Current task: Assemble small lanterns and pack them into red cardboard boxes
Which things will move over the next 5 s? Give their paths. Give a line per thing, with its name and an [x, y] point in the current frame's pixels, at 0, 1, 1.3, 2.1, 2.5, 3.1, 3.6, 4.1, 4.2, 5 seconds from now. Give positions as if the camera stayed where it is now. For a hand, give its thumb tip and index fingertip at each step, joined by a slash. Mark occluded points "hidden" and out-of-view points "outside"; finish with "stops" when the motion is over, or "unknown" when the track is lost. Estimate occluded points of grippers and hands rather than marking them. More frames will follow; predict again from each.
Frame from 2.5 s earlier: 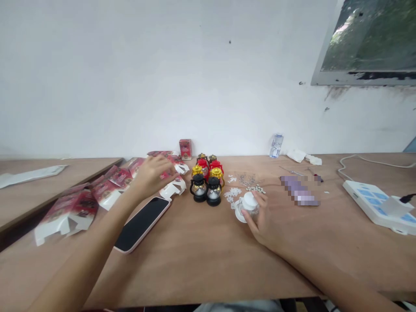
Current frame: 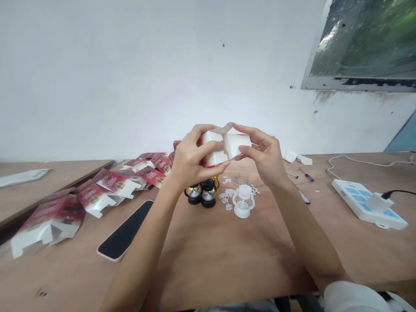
red cardboard box: [221, 146] [219, 152] [217, 153] [214, 156] [217, 156] [218, 159] [227, 163] [215, 152] [217, 152] [214, 147]
left hand: [228, 162]/[223, 150] [228, 166]/[229, 138] [227, 165]/[225, 145] [224, 163]/[222, 141] [214, 164]/[218, 141] [210, 168]/[215, 147] [234, 167]/[233, 161] [222, 157]/[213, 120] [217, 155]/[208, 115] [214, 153]/[203, 125]
right hand: [241, 147]/[232, 129] [230, 148]/[229, 138] [235, 144]/[230, 139] [228, 153]/[228, 147] [227, 154]/[231, 149] [222, 155]/[221, 140] [230, 142]/[220, 137] [217, 164]/[215, 140] [220, 168]/[222, 131] [243, 199]/[237, 189]

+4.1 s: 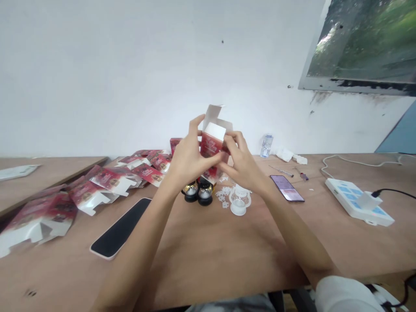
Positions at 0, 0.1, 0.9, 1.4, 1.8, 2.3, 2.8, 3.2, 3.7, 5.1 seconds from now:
white mini lantern: [240, 200] [240, 200] [239, 201] [241, 136] [244, 145] [242, 152] [240, 145] hidden hidden hidden
red cardboard box: [213, 149] [214, 149] [211, 144] [216, 172] [225, 179] [224, 179] [227, 177] [228, 168] [231, 167] [202, 161]
left hand: [220, 155]/[211, 117] [215, 153]/[206, 112] [211, 151]/[200, 122] [218, 168]/[211, 144] [227, 173]/[222, 151] [229, 173]/[225, 151] [233, 168]/[226, 147] [230, 161]/[221, 139] [227, 163]/[232, 145] [208, 148]/[203, 130]
right hand: [214, 162]/[213, 137] [216, 166]/[219, 129] [240, 197]/[234, 187] [263, 127]/[259, 117] [259, 126]/[253, 120] [242, 135]/[243, 130] [233, 140]/[240, 137] [238, 140]/[238, 149] [242, 141]/[241, 124] [211, 164]/[214, 137]

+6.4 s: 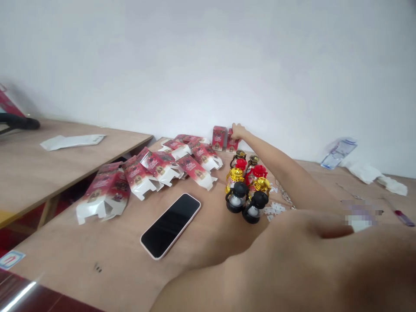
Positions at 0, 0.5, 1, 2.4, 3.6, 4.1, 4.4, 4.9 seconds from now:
black mini lantern: [255, 207] [255, 207] [255, 207] [265, 225] [268, 231] stops
right hand: [231, 142]/[232, 127] [230, 140]/[231, 124] [286, 154]/[281, 146] [303, 217]/[296, 210] [310, 209]/[301, 200] [300, 211]/[295, 205] [295, 215]/[289, 204] [308, 210]/[297, 202]

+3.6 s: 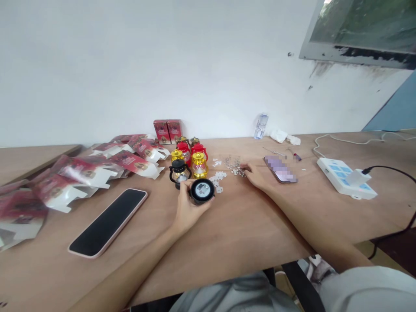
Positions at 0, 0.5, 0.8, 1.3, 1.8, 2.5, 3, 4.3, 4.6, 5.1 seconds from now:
black mini lantern: [202, 192] [202, 192] [202, 192] [202, 192] [202, 191] [204, 192] [204, 193] [208, 197] stops
left hand: [211, 197]/[196, 188] [212, 197]/[197, 189] [212, 197]/[197, 188] [212, 197]/[196, 189] [213, 197]/[197, 188] [213, 197]/[199, 188] [213, 197]/[199, 189] [214, 203]/[200, 194] stops
right hand: [245, 171]/[239, 167] [237, 174]/[234, 172] [233, 179]/[229, 172] [241, 171]/[235, 169] [240, 185]/[227, 175] [238, 186]/[228, 180] [236, 184]/[231, 184] [218, 189]/[222, 189] [216, 191]/[216, 196] [219, 195]/[216, 203]

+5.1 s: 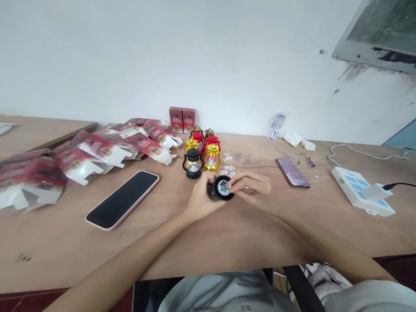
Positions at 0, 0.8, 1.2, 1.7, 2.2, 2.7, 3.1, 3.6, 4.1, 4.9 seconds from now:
black mini lantern: [221, 188] [218, 210] [219, 210] [220, 189] [224, 188] [219, 181] [216, 179] [217, 181] [220, 185] [224, 192]
silver button battery: [228, 185] [230, 206] [229, 204] [228, 199] [227, 195] [227, 193] [230, 188] [232, 185] [236, 182] [231, 193]
left hand: [227, 197]/[214, 184] [223, 227]/[224, 201] [223, 227]/[224, 201] [220, 196]/[222, 183] [230, 193]/[234, 197] [221, 187]/[216, 174] [220, 187]/[212, 173] [221, 189]/[211, 175] [223, 192]/[220, 174] [228, 195]/[224, 182]
right hand: [234, 188]/[231, 195] [244, 217]/[232, 223] [241, 204]/[235, 212] [235, 185]/[236, 183] [229, 189]/[224, 186] [234, 196]/[227, 187] [235, 186]/[233, 184] [235, 189]/[235, 183] [237, 185]/[239, 180] [234, 193]/[233, 195]

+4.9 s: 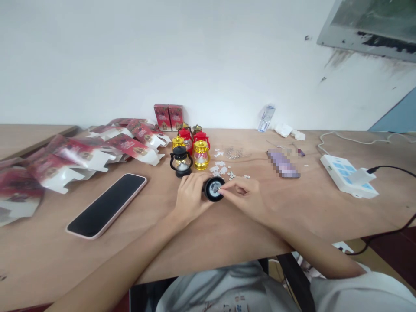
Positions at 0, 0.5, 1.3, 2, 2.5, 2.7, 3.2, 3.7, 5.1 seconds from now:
silver button battery: hidden hidden [227, 177] [223, 184] [223, 191] [220, 190] [219, 191] [224, 190] hidden
right hand: [222, 190]/[222, 191] [237, 173]/[236, 175] [228, 177]/[230, 176] [230, 189]/[223, 187] [227, 194]/[223, 198] [227, 194]/[220, 195] [227, 195]/[218, 196] [229, 191]/[227, 192] [233, 176]/[229, 176]

